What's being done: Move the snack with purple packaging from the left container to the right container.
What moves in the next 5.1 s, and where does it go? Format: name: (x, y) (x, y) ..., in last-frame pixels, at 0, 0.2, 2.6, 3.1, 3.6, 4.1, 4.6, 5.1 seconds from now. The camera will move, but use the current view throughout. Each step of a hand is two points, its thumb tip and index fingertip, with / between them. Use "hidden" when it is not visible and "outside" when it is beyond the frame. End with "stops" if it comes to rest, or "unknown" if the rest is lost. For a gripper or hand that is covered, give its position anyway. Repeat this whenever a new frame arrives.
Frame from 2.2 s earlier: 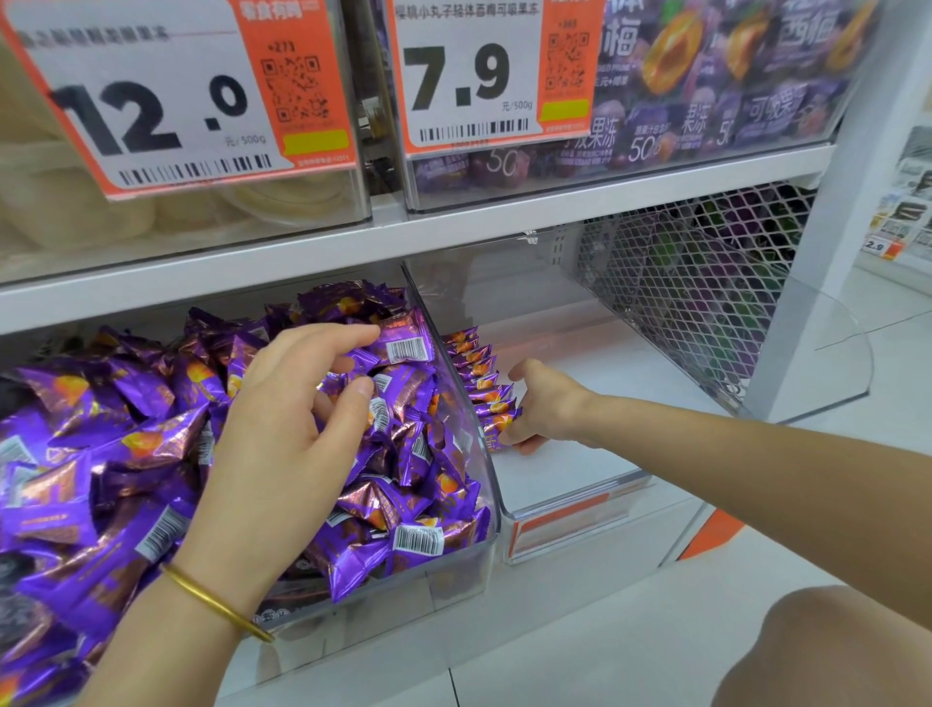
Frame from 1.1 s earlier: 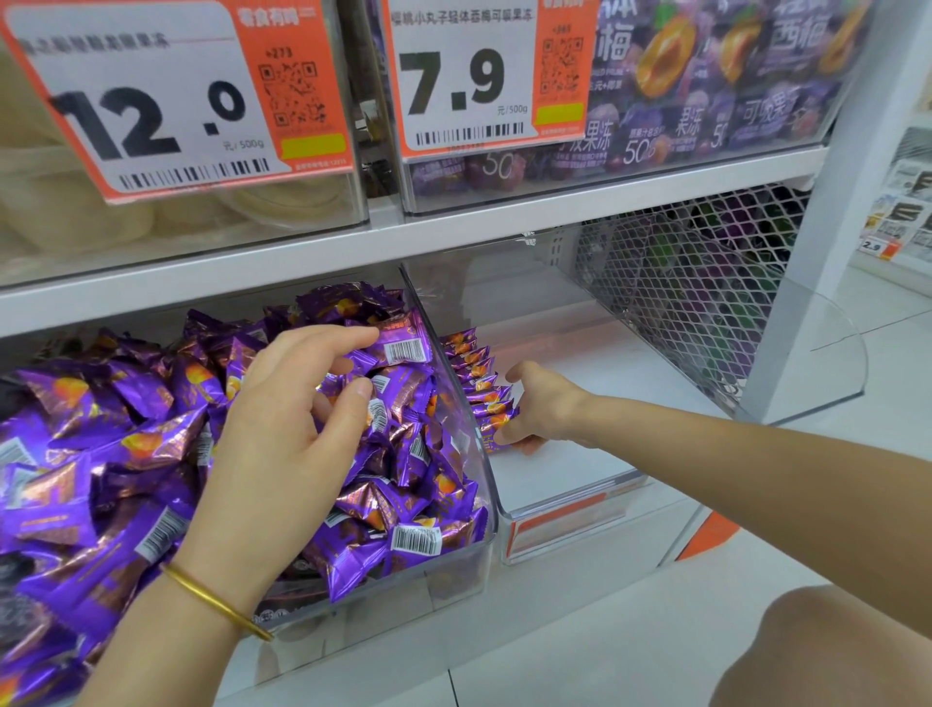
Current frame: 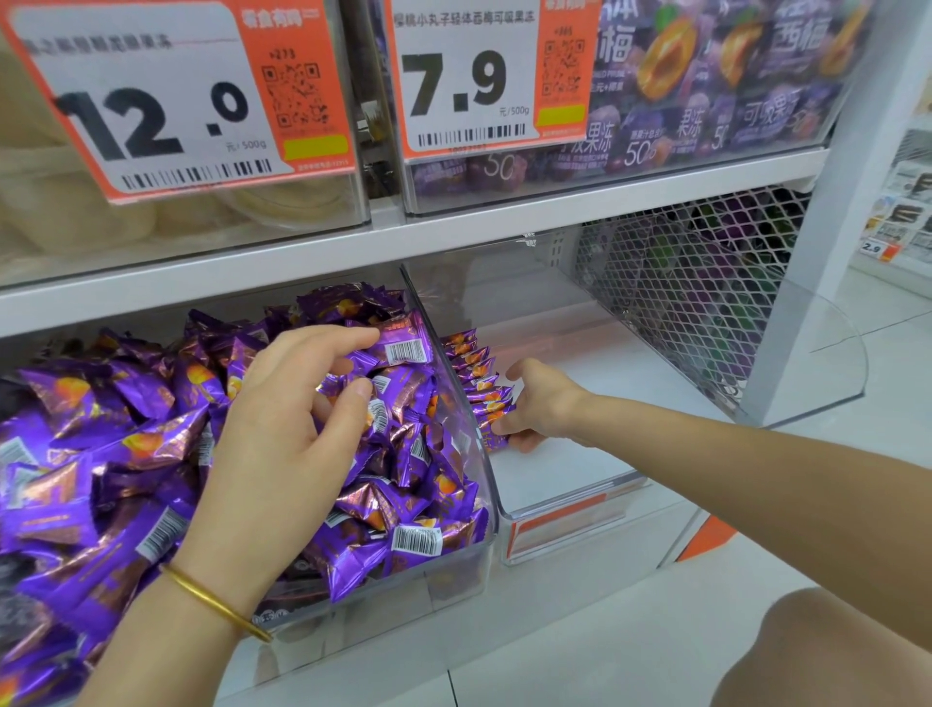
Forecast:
purple snack packet: (497, 424) (495, 424) (552, 415) (548, 423) (530, 421) (504, 439) (506, 446) (508, 455)
purple snack packet: hidden hidden (504, 398) (495, 415) (559, 457) (524, 473) (509, 482) (509, 472)
left hand: (365, 381)/(392, 335) (367, 381)/(391, 334) (514, 425)/(529, 403) (509, 433)/(495, 435) (515, 407)/(550, 365) (422, 441)/(459, 371) (429, 449)/(465, 389) (425, 452)/(462, 392)
right hand: (494, 428)/(508, 381) (493, 428)/(507, 383) (517, 372)/(520, 395) (538, 448)/(528, 419) (513, 464)/(516, 410) (509, 474)/(529, 436) (516, 482)/(522, 430) (511, 486)/(512, 449)

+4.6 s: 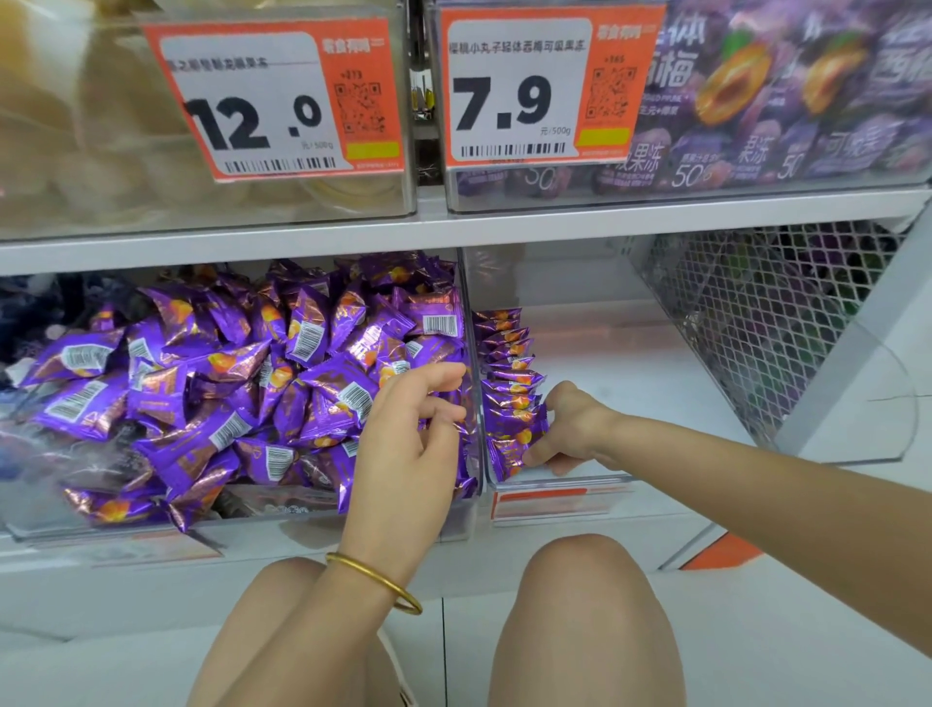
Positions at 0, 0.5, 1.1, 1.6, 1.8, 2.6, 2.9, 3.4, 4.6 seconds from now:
purple snack packet: (434, 316) (434, 316) (434, 316) (425, 290) (478, 302) (545, 318) (504, 336) (522, 350) (526, 464)
purple snack packet: hidden hidden (424, 356) (399, 338) (391, 332) (503, 330) (472, 331) (528, 328) hidden
left hand: (436, 414)/(471, 372) (433, 416)/(468, 374) (381, 395)/(394, 345) (404, 351)/(374, 292) (401, 343)/(392, 298) (500, 318)/(499, 328) (477, 294)/(510, 321) (522, 358)/(527, 323) (452, 407)/(457, 404)
right hand: (520, 457)/(539, 413) (515, 460)/(524, 428) (512, 369)/(521, 327) (433, 300)/(456, 295) (475, 316)/(485, 305) (578, 329)/(582, 310) (532, 353)/(535, 339) (519, 378)/(520, 308) (551, 479)/(533, 459)

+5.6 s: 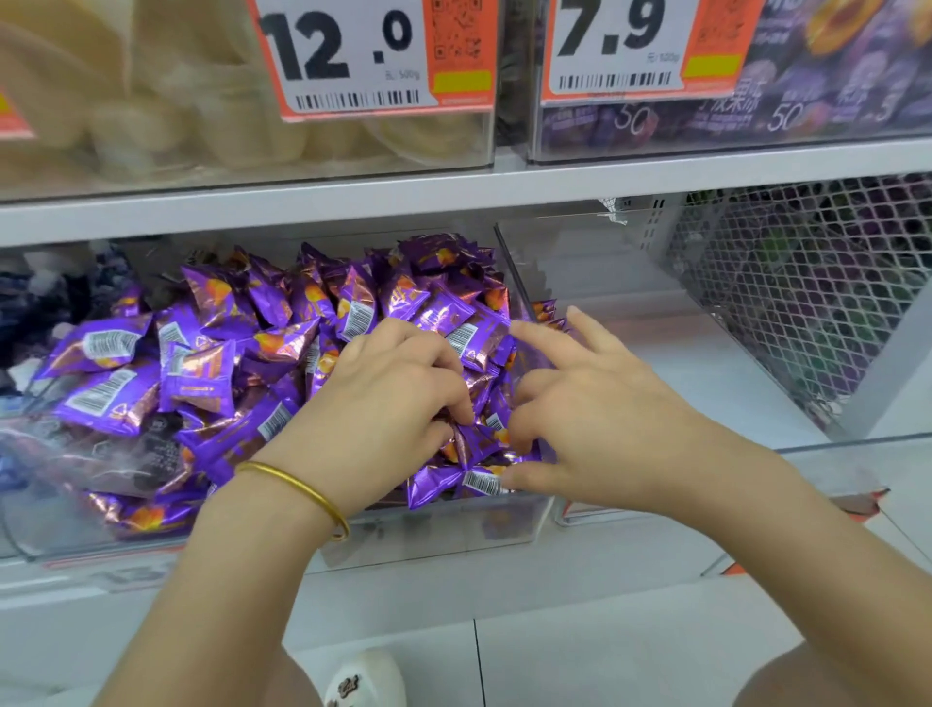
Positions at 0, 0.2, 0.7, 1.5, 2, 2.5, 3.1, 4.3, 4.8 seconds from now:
purple snack packet: (492, 480) (489, 480) (516, 383) (586, 333) (629, 341) (662, 404) (682, 449) (663, 436) (651, 432)
purple snack packet: hidden hidden hidden (498, 341) (578, 332) (624, 402) (657, 454) (629, 455) (603, 459)
left hand: (461, 422)/(481, 415) (457, 416)/(474, 417) (438, 421)/(457, 426) (496, 328)/(516, 315) (625, 356)/(614, 305) (579, 335)/(616, 333) (648, 435)/(638, 425) (626, 451)/(612, 437) (605, 435)/(611, 424)
right hand: (487, 467)/(525, 459) (486, 474)/(506, 461) (534, 383)/(546, 401) (606, 349)/(612, 288) (616, 365)/(603, 307) (668, 406)/(643, 382) (698, 452)/(676, 435) (684, 466)/(658, 436) (674, 453)/(625, 441)

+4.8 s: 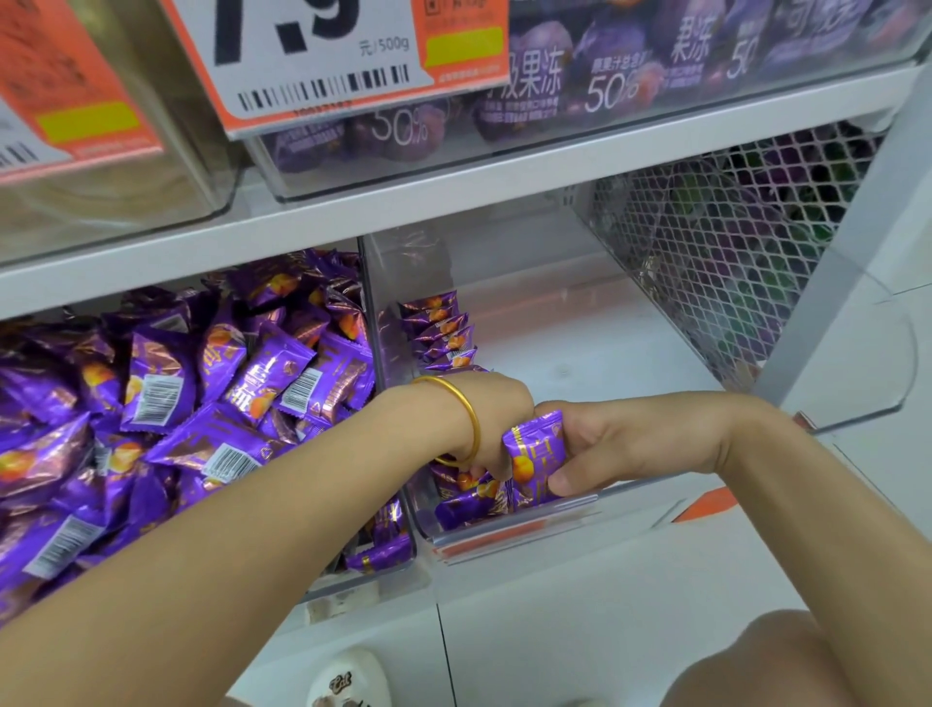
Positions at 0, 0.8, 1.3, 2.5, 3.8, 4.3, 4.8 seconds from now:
purple snack packet: (534, 458) (541, 327) (481, 300) (478, 296) hidden hidden hidden
purple snack packet: (326, 379) hidden hidden hidden (356, 361) (401, 341) (344, 342)
purple snack packet: hidden hidden hidden hidden (249, 383) (218, 395) (209, 400)
left hand: (496, 457)/(491, 455) (400, 335)/(387, 297) (383, 338)/(388, 301) (391, 332)/(393, 296) (281, 462)/(237, 372) (239, 406)/(221, 370) (247, 429)/(218, 359)
right hand: (551, 488)/(511, 468) (545, 326)/(539, 314) (499, 290)/(502, 275) (467, 289)/(444, 325) (310, 404)/(305, 352) (397, 341)/(349, 303) (293, 369)/(307, 314)

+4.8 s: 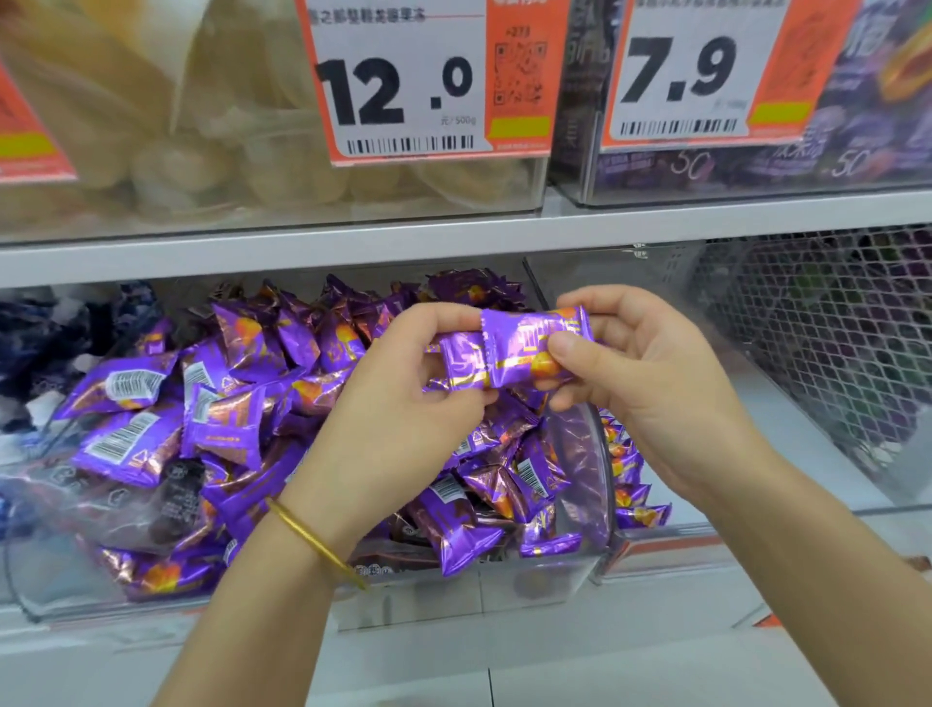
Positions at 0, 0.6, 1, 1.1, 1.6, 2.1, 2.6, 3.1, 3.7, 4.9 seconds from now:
purple snack packet: (534, 346) (469, 345) (477, 355) (479, 355) (512, 357) (580, 336) (682, 312) (622, 352) (602, 358) (611, 357)
purple snack packet: (466, 360) hidden hidden hidden hidden hidden (670, 296) (614, 341) (594, 344) (605, 343)
purple snack packet: (497, 488) (497, 488) (542, 372) (541, 367) (537, 389) (586, 379) (678, 330) (627, 375) (610, 377) (619, 381)
left hand: (492, 390)/(498, 322) (462, 360)/(461, 321) (489, 373)/(506, 327) (493, 378)/(515, 334) (552, 368)/(534, 347) (563, 360)/(563, 341) (610, 348)/(590, 284) (583, 347)/(594, 310) (580, 347)/(592, 308) (561, 349)/(574, 310)
right hand: (555, 341)/(557, 303) (514, 535)/(531, 486) (562, 402)/(536, 372) (559, 392)/(535, 363) (555, 405)/(551, 379) (585, 442)/(570, 301) (666, 350)/(697, 307) (626, 390)/(622, 346) (619, 383)/(610, 347) (622, 380)/(621, 340)

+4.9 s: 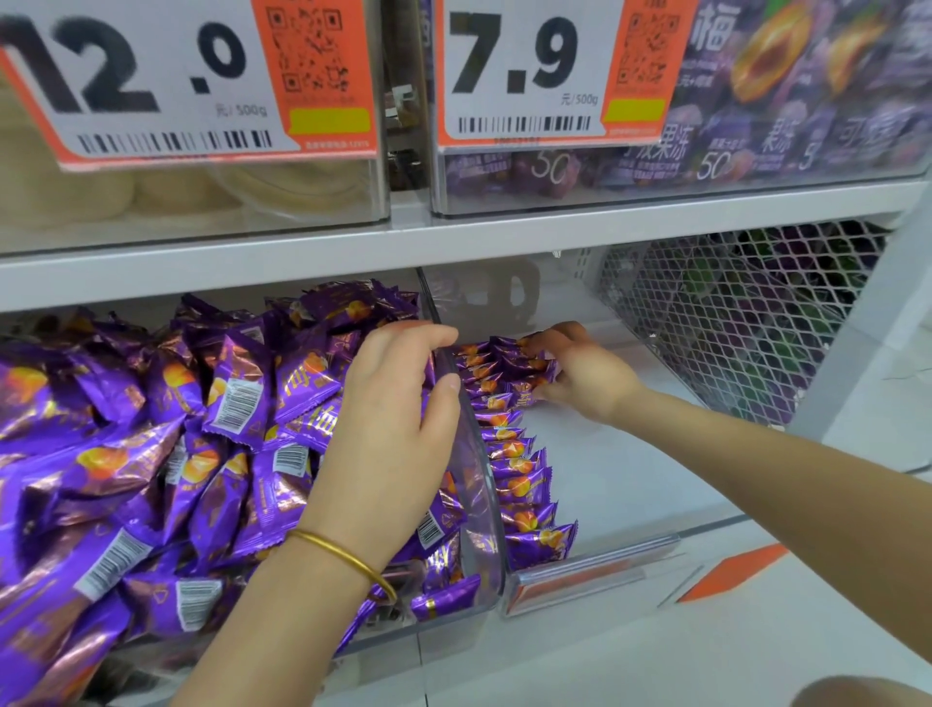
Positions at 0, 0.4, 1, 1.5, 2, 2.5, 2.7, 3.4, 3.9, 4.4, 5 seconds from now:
purple snack packet: hidden hidden hidden (321, 396) (378, 393) (409, 325) (395, 377) (325, 376) (356, 354) (407, 346) (423, 334)
purple snack packet: hidden hidden hidden hidden (315, 396) (293, 373) (311, 378) (341, 348) (400, 337) (356, 395) (348, 364)
purple snack packet: hidden hidden hidden hidden hidden (380, 465) (380, 465) (424, 500) (412, 390) (487, 387) (425, 386)
left hand: (447, 372)/(459, 327) (441, 373)/(456, 327) (292, 431)/(299, 405) (250, 440)/(250, 400) (335, 454)/(294, 368) (360, 383)/(302, 325) (344, 367)/(351, 323) (317, 371)/(299, 316) (354, 366)/(374, 321) (325, 325)/(375, 340) (379, 373)/(380, 322)
right hand: (533, 387)/(530, 345) (532, 397)/(542, 344) (335, 371)/(330, 284) (294, 466)/(285, 341) (401, 413)/(340, 348) (416, 378)/(418, 317) (416, 402)/(384, 346) (409, 504)/(394, 432) (434, 405)/(446, 340) (478, 376)/(449, 375) (453, 403)/(442, 353)

